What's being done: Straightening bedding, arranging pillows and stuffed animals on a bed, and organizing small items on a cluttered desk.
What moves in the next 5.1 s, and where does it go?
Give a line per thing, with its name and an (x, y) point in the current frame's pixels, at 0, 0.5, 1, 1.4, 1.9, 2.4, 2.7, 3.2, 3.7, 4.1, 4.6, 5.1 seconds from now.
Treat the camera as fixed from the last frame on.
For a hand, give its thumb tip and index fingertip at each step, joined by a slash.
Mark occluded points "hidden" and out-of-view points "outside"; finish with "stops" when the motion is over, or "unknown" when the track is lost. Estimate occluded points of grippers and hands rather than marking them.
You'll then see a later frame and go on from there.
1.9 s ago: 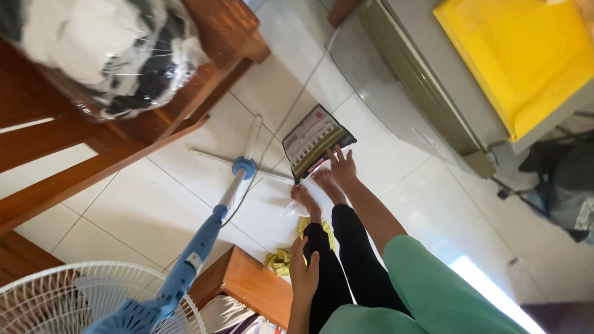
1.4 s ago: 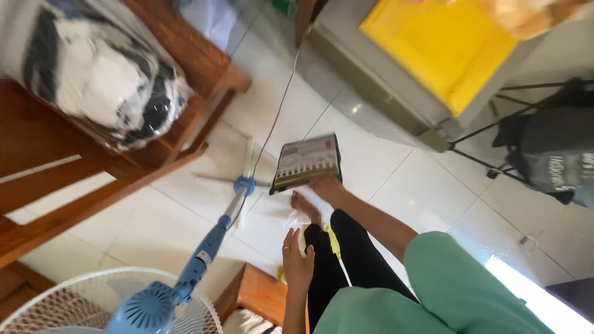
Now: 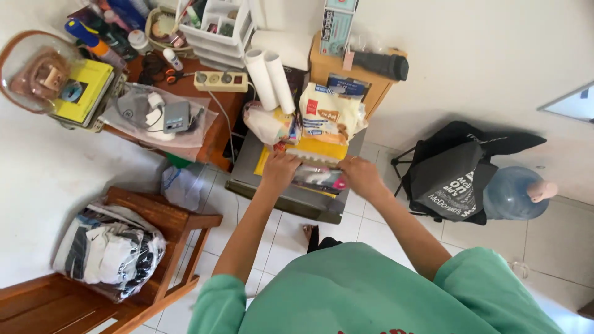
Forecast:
black and pink pet food bag: (316, 173) (324, 151) (327, 156) (327, 155) (323, 154) stops
gray rectangular device: (176, 117) (176, 117) (176, 117) (176, 117) (176, 117) (176, 117) (176, 117) (176, 117) (164, 116) (150, 102) (63, 87) (62, 86)
left hand: (295, 163)/(301, 159) (304, 148)/(305, 142) (300, 143)/(300, 137) (302, 173)/(296, 151) (215, 228)/(204, 213) (172, 215)/(162, 201) (160, 213)/(151, 203) (159, 174)/(154, 161) (175, 145)/(173, 118) (141, 111)/(139, 111) (64, 98)/(60, 94) (78, 121)/(71, 98)
right hand: (342, 175)/(338, 168) (352, 145)/(349, 144) (346, 130)/(343, 126) (348, 153)/(342, 141) (250, 183)/(247, 157) (204, 171)/(200, 150) (193, 168)/(192, 152) (212, 170)/(216, 156) (192, 155)/(199, 144) (177, 135)/(187, 127) (168, 136)/(180, 127) (147, 144)/(165, 117)

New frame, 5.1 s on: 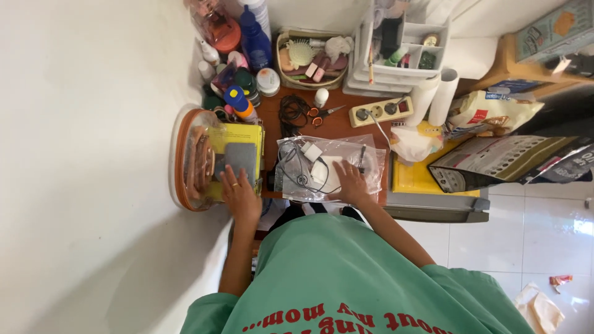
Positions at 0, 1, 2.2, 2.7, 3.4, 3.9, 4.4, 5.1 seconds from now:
white charger with gray cable: (304, 159) (312, 152) (329, 133) (351, 149) (312, 148) (320, 154) (386, 163) (364, 156)
left hand: (254, 192)/(241, 169) (314, 133)/(312, 134) (319, 96)/(323, 94) (340, 132)/(349, 125) (292, 123)/(323, 128) (296, 139)/(287, 120) (355, 162)/(365, 167) (349, 143)/(353, 140)
right hand: (328, 196)/(334, 160) (357, 171)/(354, 181) (454, 174)/(438, 187) (354, 193)/(351, 194) (379, 151)/(377, 152) (438, 124)/(431, 119) (411, 127)/(408, 124) (359, 154)/(358, 143)

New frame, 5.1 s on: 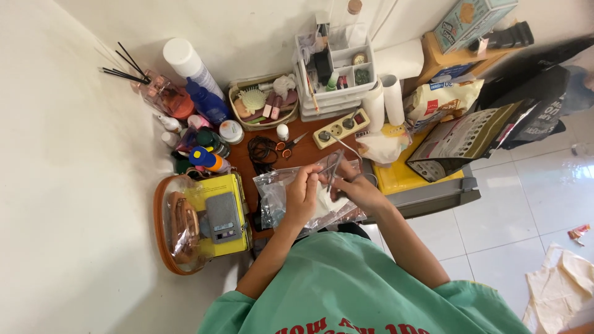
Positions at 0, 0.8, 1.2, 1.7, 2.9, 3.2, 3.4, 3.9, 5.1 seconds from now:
white charger with gray cable: (336, 179) (318, 180) (296, 173) (336, 182) (328, 173) (323, 180) (350, 187) (368, 140) (350, 136)
left hand: (315, 174)/(319, 169) (297, 176)/(303, 183) (244, 161)/(245, 169) (336, 189)/(330, 159) (322, 189)/(322, 186) (326, 185)/(309, 174) (334, 182)/(324, 172) (320, 160)/(318, 167) (322, 159)/(321, 164)
right hand: (329, 180)/(326, 170) (331, 174)/(326, 172) (381, 162)/(377, 164) (339, 181)/(332, 178) (352, 134)/(339, 144) (322, 192)/(327, 200) (361, 194)/(347, 218) (354, 112)/(342, 107) (374, 116)/(372, 138)

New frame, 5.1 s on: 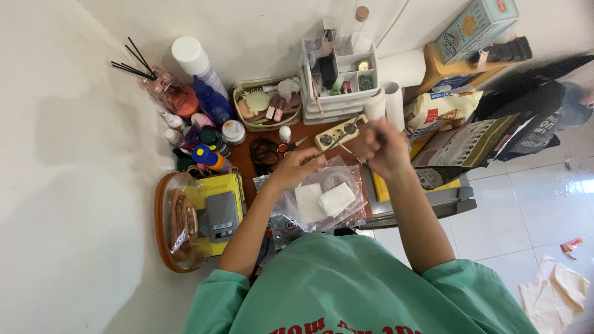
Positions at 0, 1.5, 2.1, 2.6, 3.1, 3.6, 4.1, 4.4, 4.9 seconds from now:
white charger with gray cable: (353, 139) (322, 182) (381, 151) (338, 193) (344, 197) (389, 196) (420, 200) (432, 196) (431, 208)
left hand: (323, 160)/(322, 166) (292, 170)/(291, 164) (342, 209)/(346, 200) (330, 197)/(333, 197) (333, 187)/(352, 191) (377, 206)/(380, 183) (431, 224)/(417, 181) (448, 227)/(429, 173) (437, 229)/(427, 194)
right hand: (377, 120)/(374, 142) (333, 191)/(331, 197) (404, 149)/(397, 98) (349, 198)/(342, 214) (360, 182)/(360, 198) (406, 219)/(396, 225) (433, 222)/(425, 223) (438, 220)/(427, 219) (438, 235)/(439, 219)

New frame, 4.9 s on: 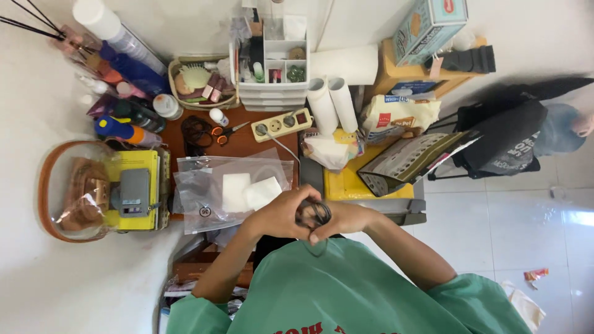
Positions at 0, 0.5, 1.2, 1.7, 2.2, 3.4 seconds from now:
white charger with gray cable: (315, 214) (320, 205) (278, 162) (252, 170) (217, 154) (225, 141)
left hand: (313, 237)/(317, 199) (322, 220)/(320, 191) (276, 160)/(282, 166) (247, 139)/(247, 161) (187, 119)/(212, 118) (203, 121)/(213, 142)
right hand: (312, 244)/(320, 227) (323, 227)/(329, 219) (286, 162)/(281, 151) (262, 144)/(262, 141) (225, 180)/(229, 160) (228, 154)/(230, 127)

